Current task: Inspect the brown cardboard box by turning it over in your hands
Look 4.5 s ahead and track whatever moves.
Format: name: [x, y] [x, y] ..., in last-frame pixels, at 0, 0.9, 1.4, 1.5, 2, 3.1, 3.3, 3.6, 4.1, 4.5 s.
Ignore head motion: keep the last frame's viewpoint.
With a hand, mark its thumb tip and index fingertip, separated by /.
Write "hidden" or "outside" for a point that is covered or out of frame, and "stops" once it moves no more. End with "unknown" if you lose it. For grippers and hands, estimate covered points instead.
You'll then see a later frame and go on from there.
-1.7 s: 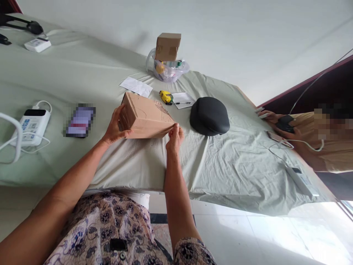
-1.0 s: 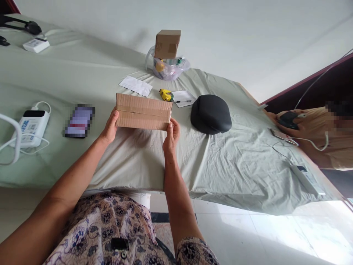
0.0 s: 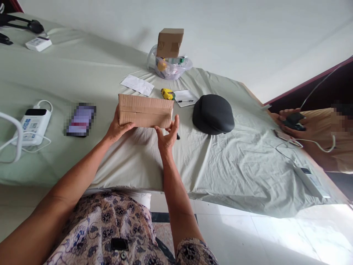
brown cardboard box with scribbles: [146, 111] [146, 109] [148, 118] [148, 118] [148, 117] [146, 115] [147, 114] [144, 114] [138, 111] [139, 111]
black marker pen: [178, 137] hidden hidden hidden hidden hidden hidden [174, 127] [176, 121] [179, 128]
left hand: [135, 125]/[122, 103] [127, 119]/[122, 101] [131, 125]/[122, 103] [132, 124]/[122, 103] [133, 124]/[123, 103] [137, 128]/[123, 104] [137, 127]/[123, 104] [134, 124]/[120, 102] [129, 119]/[112, 100] [130, 120]/[113, 101]
right hand: [155, 126]/[176, 115] [166, 125]/[171, 118] [174, 124]/[168, 128] stops

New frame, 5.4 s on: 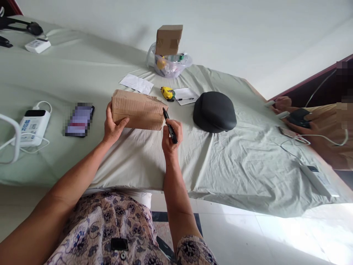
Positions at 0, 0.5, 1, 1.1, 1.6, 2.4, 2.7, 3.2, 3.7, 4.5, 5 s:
black marker pen: [169, 126] [180, 123] [171, 127] stops
smartphone with lit screen: [79, 120] [79, 120] [79, 120] [79, 120] [81, 117] [86, 121] [89, 123] [94, 125] [96, 129] [95, 123] [148, 130]
left hand: [129, 121]/[112, 101] [128, 119]/[112, 101] [123, 124]/[118, 116] [121, 124]/[118, 114] [88, 116]/[74, 103] [80, 120]/[76, 121] [77, 122]/[81, 121] [83, 122]/[86, 125] [87, 122]/[88, 127] [88, 116]/[81, 121] [140, 122]/[133, 127]
right hand: [166, 126]/[166, 122] [175, 123]/[177, 117] [162, 130]/[170, 124] [163, 130]/[170, 125] [171, 128]/[174, 122] [173, 123]/[171, 122] [173, 122]/[171, 122] [174, 120]/[170, 122] [177, 121]/[170, 122] [170, 126]/[161, 130] [149, 164]/[144, 157]

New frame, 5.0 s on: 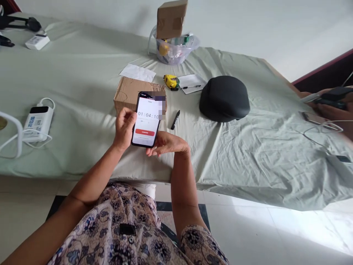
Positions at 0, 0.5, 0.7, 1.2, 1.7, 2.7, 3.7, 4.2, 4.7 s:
brown cardboard box with scribbles: [135, 94] [135, 94] [135, 94] [135, 94] [135, 94] [138, 97] [142, 99] stops
smartphone with lit screen: [147, 121] [148, 119] [117, 115] [90, 121] stops
left hand: [137, 113]/[132, 119] [137, 112]/[132, 118] [109, 109]/[103, 116] [81, 114]/[78, 115] [121, 102]/[109, 90] [137, 114]/[113, 96] [124, 109]/[120, 102] [125, 113]/[123, 109] [136, 116]/[119, 104]
right hand: [150, 155]/[145, 149] [150, 149]/[146, 142] [151, 142]/[145, 135] [172, 111]/[168, 116] [173, 111]/[172, 111] [160, 118]/[178, 105] [173, 114]/[175, 110] [166, 119]/[167, 116] [161, 120]/[165, 114]

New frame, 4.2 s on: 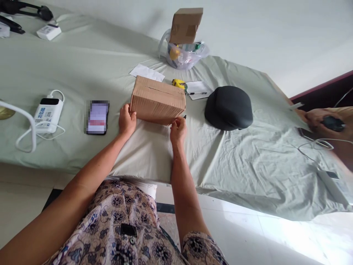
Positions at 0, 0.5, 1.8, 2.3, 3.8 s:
brown cardboard box with scribbles: [158, 100] [157, 99] [157, 102] [155, 102] [170, 101]
left hand: [134, 112]/[132, 107] [144, 116]/[128, 103] [141, 110]/[129, 99] [140, 111]/[130, 104] [143, 112]/[141, 109]
right hand: [174, 122]/[174, 119] [169, 123]/[173, 117] [173, 119]/[182, 112] [171, 119]/[174, 117] [188, 122]/[196, 112]

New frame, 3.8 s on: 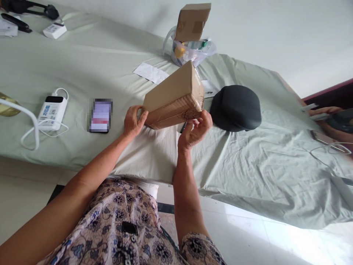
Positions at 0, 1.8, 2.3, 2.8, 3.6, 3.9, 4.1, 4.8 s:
brown cardboard box with scribbles: [174, 99] [150, 89] [152, 87] [153, 88] [163, 93] [164, 93] [162, 95] [161, 95]
right hand: [192, 121]/[201, 111] [156, 122]/[165, 110] [156, 123]/[158, 115] [154, 124]/[155, 115] [177, 118]/[181, 113] [181, 120]/[180, 112] stops

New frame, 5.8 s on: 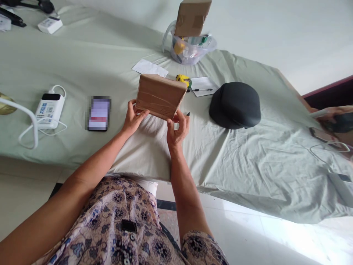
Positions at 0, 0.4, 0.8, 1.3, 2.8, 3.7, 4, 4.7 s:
brown cardboard box with scribbles: [160, 96] [159, 99] [159, 100] [163, 101] [165, 101] [167, 104] [163, 103] [158, 99]
left hand: [148, 111]/[140, 101] [135, 101]/[137, 102] [132, 101]/[137, 103] [134, 100]/[139, 105] [151, 115]/[139, 92] [142, 113]/[145, 96] [145, 113]/[141, 98] [138, 105]/[135, 100]
right hand: [168, 120]/[175, 108] [158, 125]/[164, 111] [158, 125]/[164, 112] [158, 128]/[166, 113] [162, 119]/[168, 111] [199, 115]/[191, 121] [190, 112]/[185, 122] [177, 115]/[178, 119]

